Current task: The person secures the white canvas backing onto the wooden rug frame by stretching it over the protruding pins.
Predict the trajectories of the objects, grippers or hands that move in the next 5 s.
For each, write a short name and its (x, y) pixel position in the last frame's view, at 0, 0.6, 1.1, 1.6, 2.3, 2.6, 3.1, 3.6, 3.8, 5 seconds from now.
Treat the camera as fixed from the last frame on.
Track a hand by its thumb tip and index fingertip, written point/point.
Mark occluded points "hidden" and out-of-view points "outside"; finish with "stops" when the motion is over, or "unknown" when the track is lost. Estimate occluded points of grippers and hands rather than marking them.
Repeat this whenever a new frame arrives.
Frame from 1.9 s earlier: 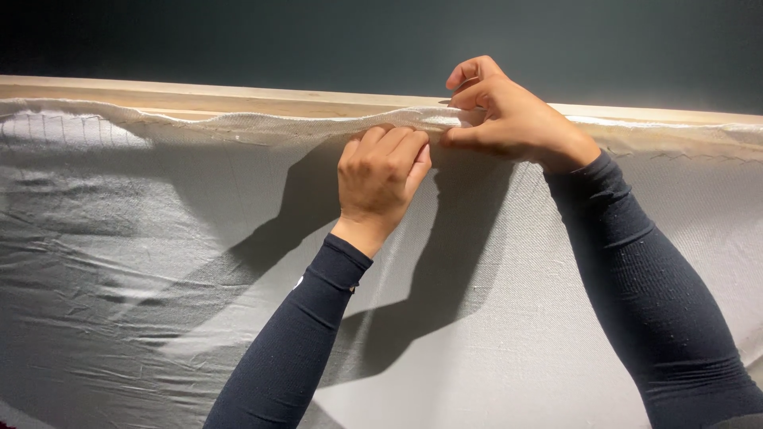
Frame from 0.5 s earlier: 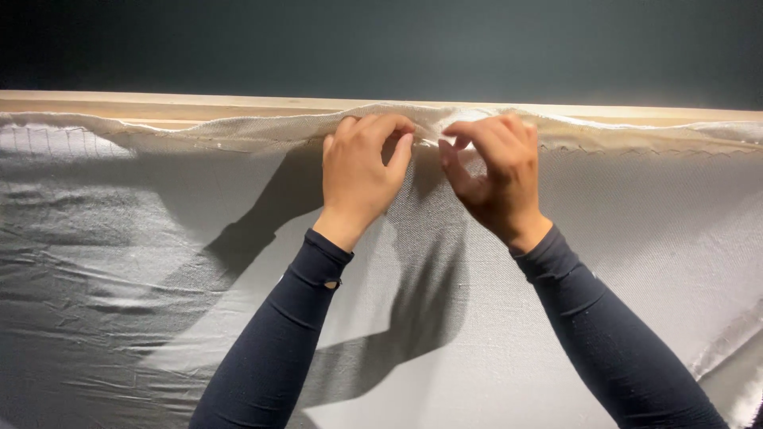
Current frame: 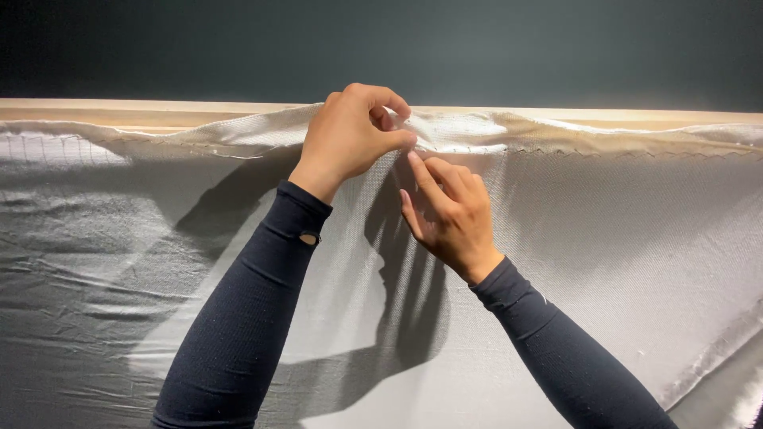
white canvas backing cloth: (381, 284) (380, 281) (382, 280) (383, 281) (384, 275) (385, 275) (383, 275) (382, 276) (381, 274) (396, 274)
left hand: (413, 140)/(402, 117) (413, 145)/(404, 121) (412, 141)/(406, 119) (405, 143)/(408, 134) (418, 147)/(411, 146) (417, 143)/(409, 147) (422, 149)/(416, 144) (427, 149)/(425, 138) (425, 146)/(422, 142) (405, 170)/(382, 122)
right hand: (404, 194)/(412, 152) (401, 198)/(413, 153) (410, 203)/(414, 159) (438, 187)/(442, 158) (425, 161)/(433, 151) (423, 165)/(426, 148) (427, 156)/(435, 150) (431, 156)/(438, 149) (431, 151)/(440, 146) (464, 163)/(481, 115)

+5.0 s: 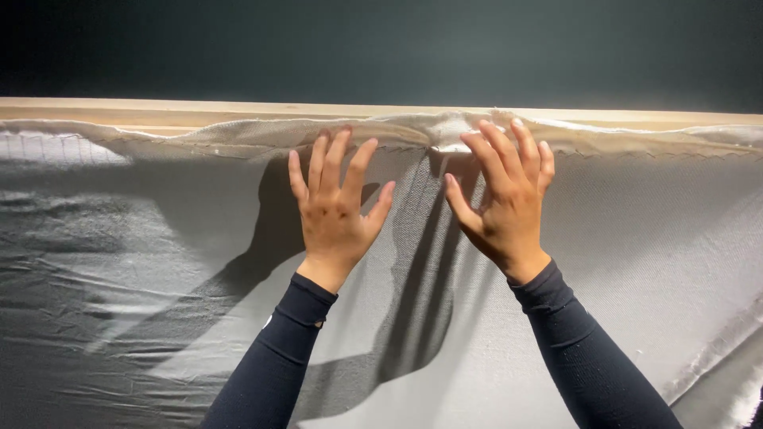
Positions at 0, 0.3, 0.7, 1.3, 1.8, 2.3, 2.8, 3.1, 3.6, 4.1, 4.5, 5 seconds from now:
white canvas backing cloth: (381, 284) (381, 284) (381, 284) (381, 284) (381, 284) (381, 284) (381, 284) (381, 284) (413, 333) (444, 334) (495, 355) (487, 369)
left hand: (392, 185)/(371, 141) (393, 217)/(353, 167) (397, 241)/(349, 186) (414, 267)/(388, 209) (457, 279)/(455, 232) (465, 299)/(451, 239) (464, 247)/(435, 195) (432, 207)/(402, 166) (435, 217)/(422, 176) (427, 224)/(413, 180) (367, 231)/(345, 208) (436, 231)/(429, 175)
right hand: (448, 180)/(465, 137) (473, 210)/(515, 163) (483, 254)/(530, 202) (554, 297)/(617, 262) (623, 317)/(669, 279) (619, 335)/(672, 296) (637, 302)/(668, 261) (567, 226)/(569, 206) (530, 170)/(530, 161) (545, 178)/(544, 162) (518, 198)/(512, 164) (467, 184)/(463, 173)

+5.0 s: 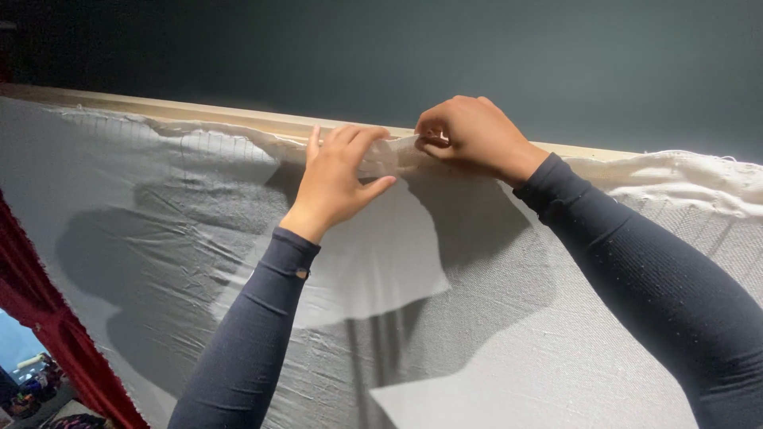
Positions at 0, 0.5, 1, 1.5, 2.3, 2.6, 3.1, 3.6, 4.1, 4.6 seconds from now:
left hand: (394, 181)/(385, 136) (394, 178)/(382, 158) (392, 175)/(391, 147) (401, 175)/(389, 146) (407, 170)/(394, 144) stops
right hand: (417, 145)/(421, 140) (420, 162)/(423, 152) (418, 165)/(425, 158) (420, 164)/(424, 156) (419, 169)/(430, 159) (417, 169)/(426, 159) (420, 172)/(429, 162) stops

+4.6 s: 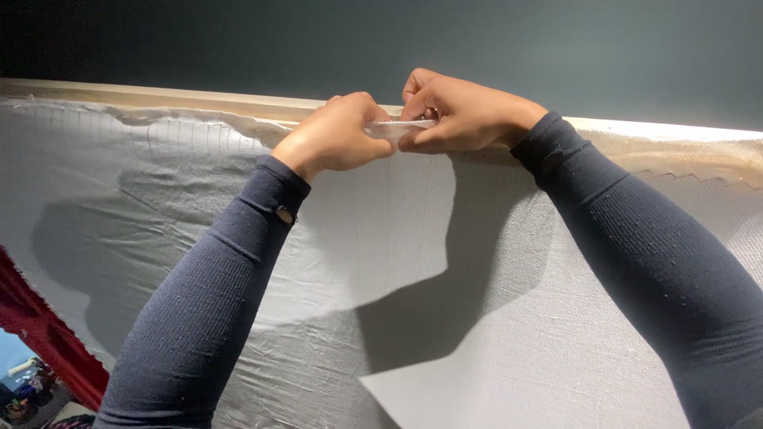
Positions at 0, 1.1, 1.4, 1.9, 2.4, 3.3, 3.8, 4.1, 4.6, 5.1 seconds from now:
left hand: (386, 151)/(376, 125) (388, 144)/(378, 117) (378, 150)/(369, 123) (373, 149)/(368, 128) (375, 145)/(370, 128) (375, 147)/(366, 127) (380, 148)/(369, 133) (382, 144)/(361, 127) (364, 153)/(354, 127) (363, 151)/(352, 135)
right hand: (403, 150)/(417, 146) (406, 148)/(420, 137) (403, 145)/(420, 129) (401, 145)/(422, 130) stops

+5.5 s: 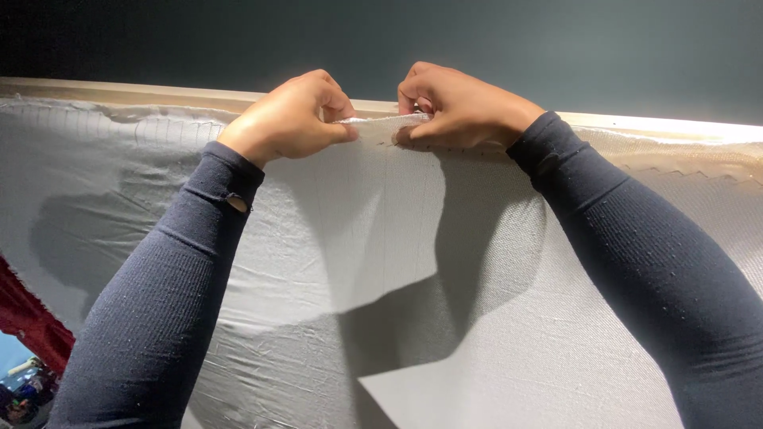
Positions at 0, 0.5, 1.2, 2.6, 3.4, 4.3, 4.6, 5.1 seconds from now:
left hand: (357, 134)/(344, 122) (357, 136)/(344, 122) (347, 148)/(340, 133) (361, 155)/(351, 109) (363, 161)/(359, 150) (362, 151)/(352, 134) (363, 144)/(353, 130) (361, 145)/(352, 129)
right hand: (397, 143)/(420, 128) (400, 142)/(422, 127) (404, 140)/(425, 128) (368, 129)/(376, 125) (395, 149)/(398, 140) (390, 149)/(406, 137) (393, 148)/(415, 136) (397, 148)/(414, 134)

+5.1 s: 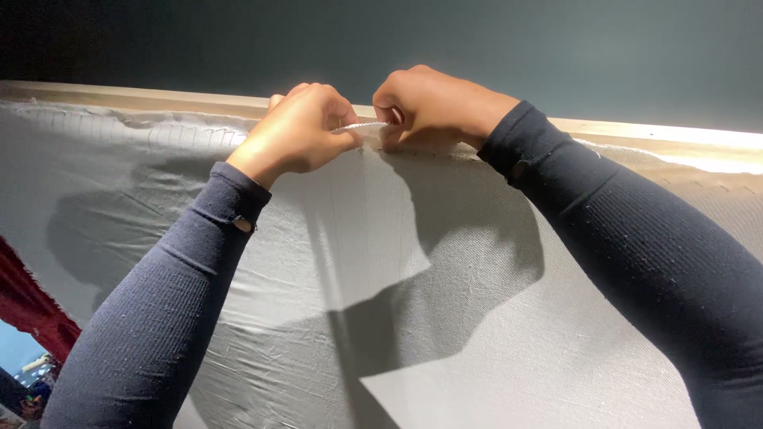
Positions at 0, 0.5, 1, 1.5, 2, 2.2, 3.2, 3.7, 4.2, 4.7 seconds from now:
left hand: (357, 142)/(348, 126) (362, 142)/(350, 133) (349, 149)/(344, 139) (350, 132)/(340, 129) (324, 126)/(315, 129) (326, 124)/(317, 126) (340, 160)/(333, 126) (364, 159)/(358, 145) (359, 149)/(349, 137) (344, 160)/(335, 133)
right hand: (391, 144)/(409, 129) (390, 143)/(410, 131) (393, 144)/(405, 133) (393, 142)/(411, 130) (399, 145)/(419, 133) (399, 144)/(421, 133) (403, 148)/(428, 132) (403, 148)/(424, 136) (400, 150)/(417, 136) (396, 151)/(415, 137)

